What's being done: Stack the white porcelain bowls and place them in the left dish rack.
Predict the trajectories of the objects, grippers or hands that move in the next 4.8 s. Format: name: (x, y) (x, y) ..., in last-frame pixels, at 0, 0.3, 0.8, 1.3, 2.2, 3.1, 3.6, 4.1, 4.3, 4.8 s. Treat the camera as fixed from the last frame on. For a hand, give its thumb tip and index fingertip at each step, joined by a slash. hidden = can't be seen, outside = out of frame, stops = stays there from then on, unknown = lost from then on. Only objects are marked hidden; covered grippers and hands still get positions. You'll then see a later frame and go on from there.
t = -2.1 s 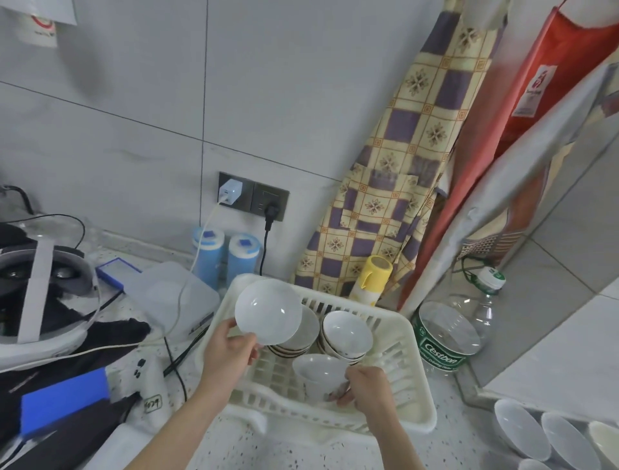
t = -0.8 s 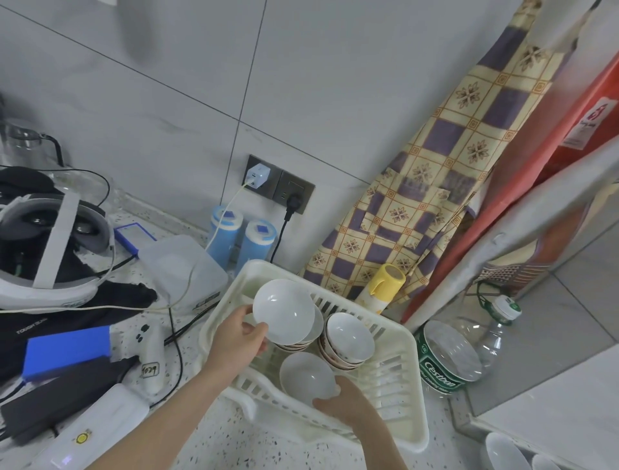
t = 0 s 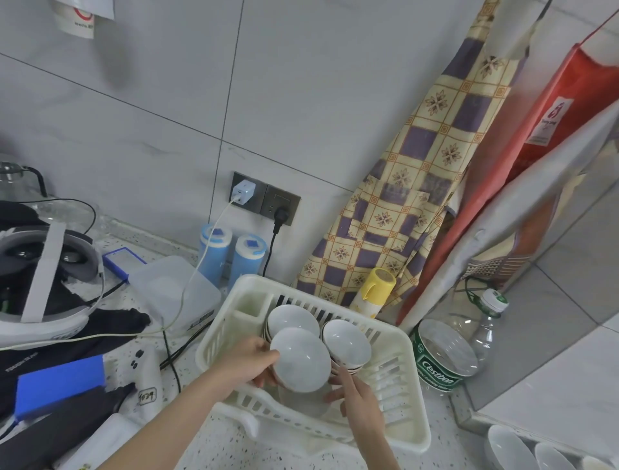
white porcelain bowl: (300, 360) (313, 374) (310, 386) (308, 386) (307, 386) (299, 386) stops
left hand: (273, 361)/(277, 360) (287, 370)/(286, 373) (289, 368)/(275, 381) (280, 389)/(278, 387) (288, 396)/(285, 386) (300, 362)/(303, 358) outside outside outside outside
right hand: (341, 365)/(327, 383) (333, 391)/(331, 401) (338, 387)/(329, 410) (333, 404)/(327, 413) (329, 396)/(336, 413) (417, 420)/(406, 417) outside outside outside outside

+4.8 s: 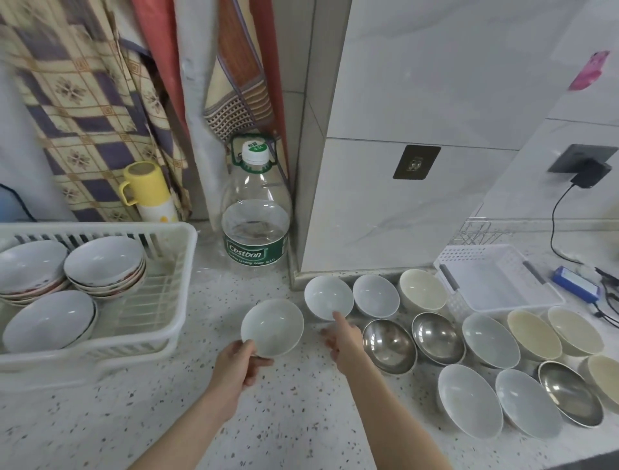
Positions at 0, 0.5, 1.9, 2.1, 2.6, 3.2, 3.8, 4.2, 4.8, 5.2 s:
white porcelain bowl: (272, 328) (251, 322) outside outside outside outside outside (14, 300) (21, 312) (31, 314)
white porcelain bowl: (329, 298) (328, 308) (30, 305) (40, 303) (44, 307) (34, 320) (33, 320) outside outside hidden
left hand: (254, 352)/(260, 344) (226, 348)/(237, 338) outside outside outside outside outside outside outside outside/(7, 307)
right hand: (332, 314)/(330, 321) (329, 332)/(326, 333) (73, 309)/(67, 325) (82, 310)/(75, 323) (80, 315)/(77, 305) (66, 323)/(68, 310) (67, 307)/(90, 298) (49, 292)/(42, 302) (47, 322)/(59, 311) (52, 321)/(63, 311)

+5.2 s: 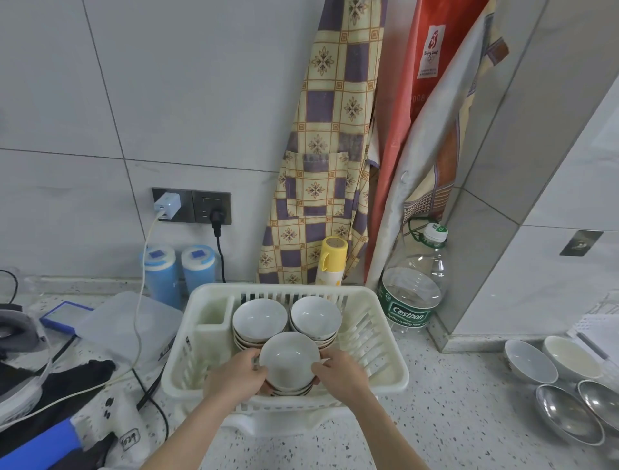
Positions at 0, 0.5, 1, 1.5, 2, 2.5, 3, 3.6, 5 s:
white porcelain bowl: (531, 362) (531, 362) (531, 362) (531, 362) (531, 362) (531, 362) (531, 362) (531, 362) (532, 344)
left hand: (264, 366)/(270, 354) (264, 363)/(270, 353) (264, 363)/(264, 359) (260, 367)/(259, 373) (257, 359)/(259, 358) (311, 366)/(318, 352) (499, 387)/(505, 387) (524, 365)/(518, 377) (514, 367)/(518, 364)
right hand: (316, 368)/(307, 360) (312, 367)/(313, 351) (315, 360)/(318, 351) (325, 369)/(318, 384) (330, 360)/(322, 377) (395, 364)/(384, 355) (574, 396)/(562, 386) outside outside

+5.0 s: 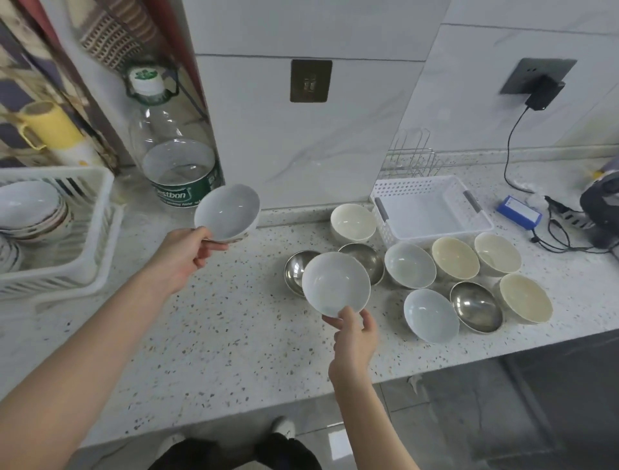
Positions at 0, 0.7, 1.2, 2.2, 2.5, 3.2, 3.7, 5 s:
white porcelain bowl: (227, 213) outside outside outside outside outside outside (58, 253)
white porcelain bowl: (336, 284) (105, 236) (28, 238) (52, 257) (56, 257) (51, 256) (22, 258) hidden
left hand: (209, 238)/(217, 235) outside outside outside outside outside outside (9, 262)/(21, 263)
right hand: (341, 313)/(353, 303) (124, 264)/(116, 251) (46, 235)/(58, 249) (77, 253)/(83, 250) (84, 254)/(93, 246) (84, 250)/(92, 251) (63, 233)/(51, 248) (75, 253)/(77, 254)

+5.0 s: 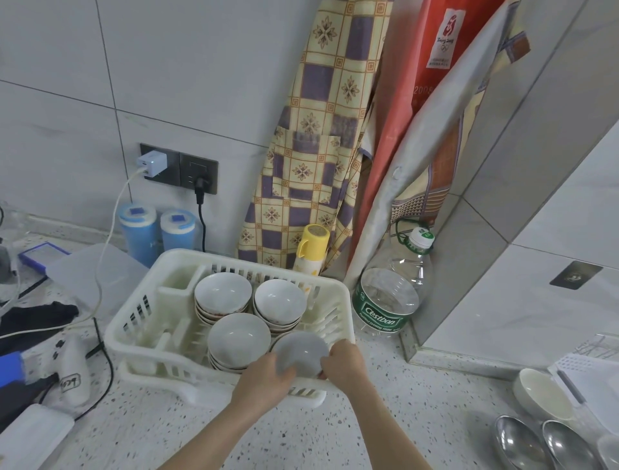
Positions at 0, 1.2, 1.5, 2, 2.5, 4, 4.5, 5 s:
white porcelain bowl: hidden outside outside outside outside outside (501, 397) (380, 331)
white porcelain bowl: (610, 453) (610, 453) (610, 453) (610, 453) (610, 453) (550, 421) (396, 379) (283, 323)
left hand: (293, 363)/(287, 362) (403, 387)/(410, 379) (534, 469)/(544, 459) outside outside (568, 456)/(563, 452) (393, 414)/(395, 410) (275, 355)/(281, 358)
right hand: (330, 364)/(325, 364) (435, 394)/(426, 410) outside outside outside outside (513, 432)/(501, 424) (395, 355)/(394, 332)

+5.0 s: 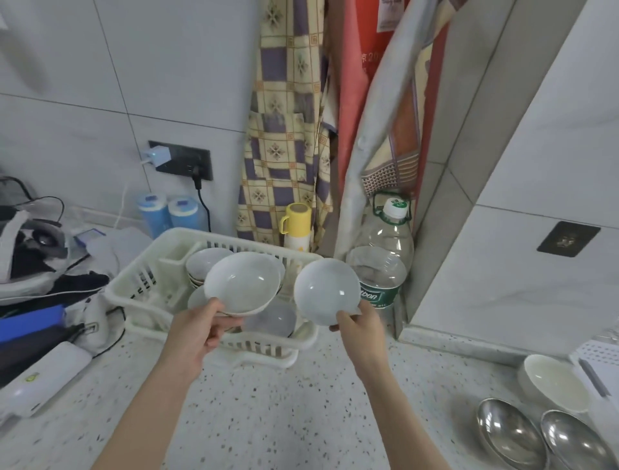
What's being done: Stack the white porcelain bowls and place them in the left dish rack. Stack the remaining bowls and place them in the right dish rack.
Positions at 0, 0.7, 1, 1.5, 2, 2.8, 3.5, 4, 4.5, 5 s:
white porcelain bowl: (327, 292) (275, 307) (273, 312) (270, 315) (271, 317) hidden hidden hidden hidden hidden
white porcelain bowl: (242, 283) (227, 276) (235, 278) (240, 279) (248, 283) (272, 306) (269, 311) (270, 310) (270, 310) hidden
left hand: (224, 306)/(231, 310) (218, 295)/(223, 301) (225, 295)/(230, 299) (229, 297)/(235, 299) (231, 298)/(238, 304) (249, 308)/(249, 305) (245, 315)/(233, 321) (243, 305)/(239, 297) (399, 365)/(403, 367) outside
right hand: (341, 315)/(345, 295) (297, 315)/(298, 301) (298, 321)/(293, 324) (295, 321)/(296, 321) (302, 304)/(296, 312) (301, 317)/(296, 314) (297, 319)/(296, 315) (304, 315)/(305, 303) (456, 367)/(448, 357) outside

